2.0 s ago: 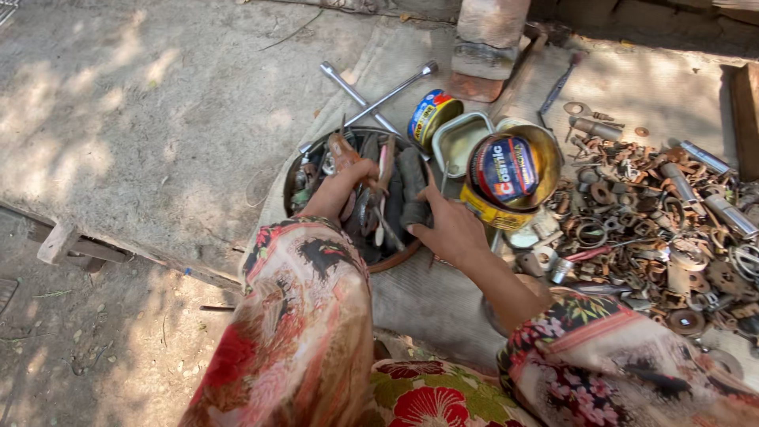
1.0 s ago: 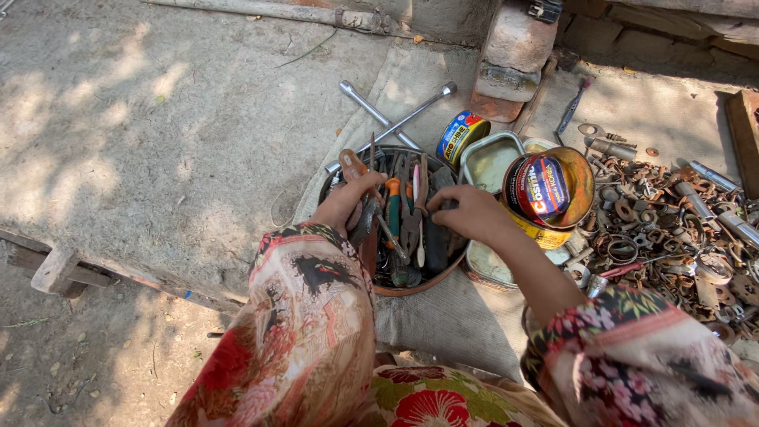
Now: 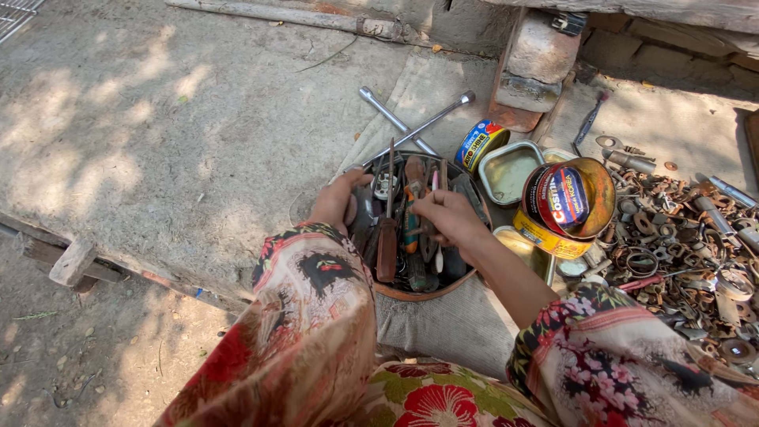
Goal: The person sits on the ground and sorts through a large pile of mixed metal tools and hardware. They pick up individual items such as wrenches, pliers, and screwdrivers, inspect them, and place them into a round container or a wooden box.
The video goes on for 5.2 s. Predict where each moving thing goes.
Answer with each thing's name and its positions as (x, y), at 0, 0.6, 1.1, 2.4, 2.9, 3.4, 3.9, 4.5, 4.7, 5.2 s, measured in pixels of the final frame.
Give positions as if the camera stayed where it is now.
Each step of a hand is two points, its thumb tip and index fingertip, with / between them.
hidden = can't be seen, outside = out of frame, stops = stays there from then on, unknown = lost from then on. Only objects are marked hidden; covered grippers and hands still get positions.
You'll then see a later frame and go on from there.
flat grey metal scraper: hidden (374, 192) (342, 190) (446, 204) (448, 207) (447, 196) (413, 213) (413, 213) (413, 213) hidden
round reddish-brown disc: (347, 209) (350, 197) (321, 204) hidden hidden hidden hidden (345, 228) stops
left hand: (367, 171)/(374, 180) (347, 175)/(352, 181) (320, 181)/(318, 187) (325, 185)/(322, 193) (362, 187)/(359, 173) (364, 214)/(360, 215) (354, 205)/(349, 199) (512, 228)/(513, 218) (584, 274)/(585, 263) (643, 337)/(654, 319)
right hand: (415, 204)/(421, 215) (422, 193)/(415, 200) (379, 214)/(375, 193) (454, 197)/(454, 200) (459, 200)/(456, 205) (461, 196)/(466, 193) (429, 196)/(434, 190) (528, 237)/(521, 232) (630, 297)/(622, 290) outside

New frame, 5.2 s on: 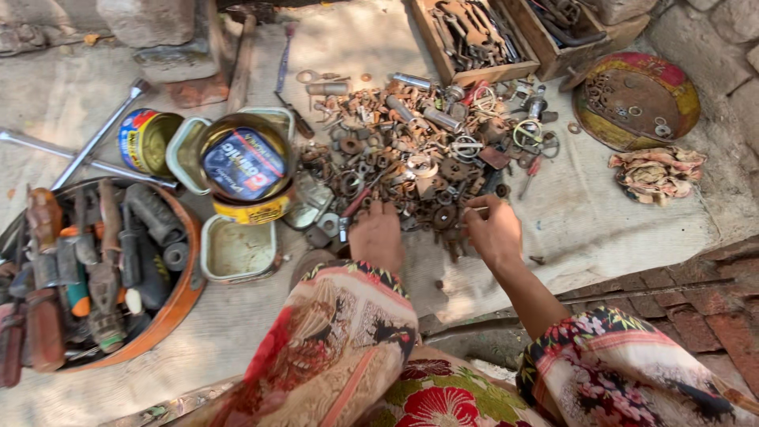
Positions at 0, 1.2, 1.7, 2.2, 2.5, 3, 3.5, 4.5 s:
long screwdriver with dark maroon handle: hidden (393, 209) (372, 232) (415, 206) (457, 216) (463, 216) (426, 200) (179, 248)
black-handled screwdriver: hidden (457, 169) (451, 176) (462, 182) (472, 186) (475, 194) (433, 186) (122, 257)
small red tester screwdriver: (530, 173) (530, 173) (530, 173) (530, 173) (535, 171) (542, 168) (466, 137) hidden
left hand: (388, 237)/(386, 218) (391, 215)/(377, 195) (376, 213)/(383, 223) (407, 163)/(417, 167) (465, 163)/(462, 169) (467, 157)/(462, 170) (421, 152)/(427, 146) (147, 214)/(154, 208)
right hand: (470, 211)/(469, 209) (452, 160)/(462, 171) (438, 166)/(441, 175) (447, 170)/(460, 185) (520, 160)/(522, 175) (527, 191)/(539, 199) (461, 162)/(461, 173) (170, 225)/(178, 239)

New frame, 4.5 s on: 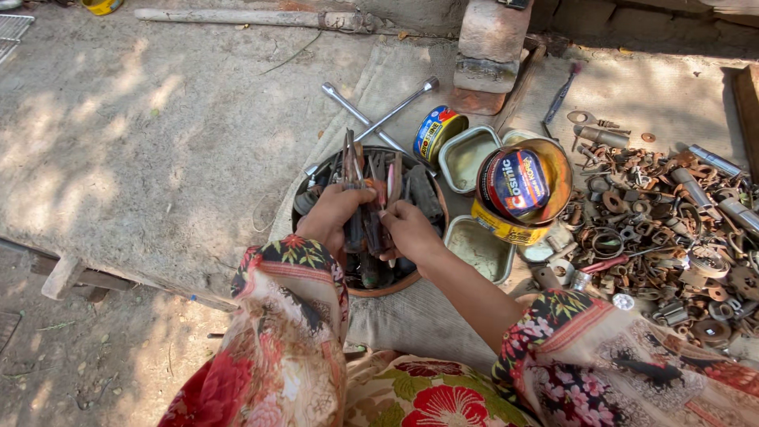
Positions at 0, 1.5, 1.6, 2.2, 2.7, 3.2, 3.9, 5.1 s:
long screwdriver with dark maroon handle: (375, 229) (331, 227) stops
black-handled screwdriver: (353, 228) (292, 238) stops
blue toothbrush: (559, 97) (559, 97) (559, 97) (559, 97) (540, 112) (560, 73) (338, 158) (317, 233)
short brown-handled screwdriver: hidden hidden hidden hidden hidden (593, 133) (395, 199) (388, 226)
left hand: (371, 193)/(377, 190) (410, 187)/(405, 166) (443, 181)/(437, 159) (552, 137)/(548, 121) (530, 145)/(512, 132) (555, 112)/(548, 121) (352, 193)/(339, 191) (480, 240)/(471, 212)
right hand: (383, 210)/(381, 222) (427, 223)/(431, 226) (460, 216)/(461, 221) (586, 173)/(582, 180) (534, 183)/(554, 172) (580, 150)/(579, 161) (397, 206)/(404, 202) (497, 259)/(497, 254)

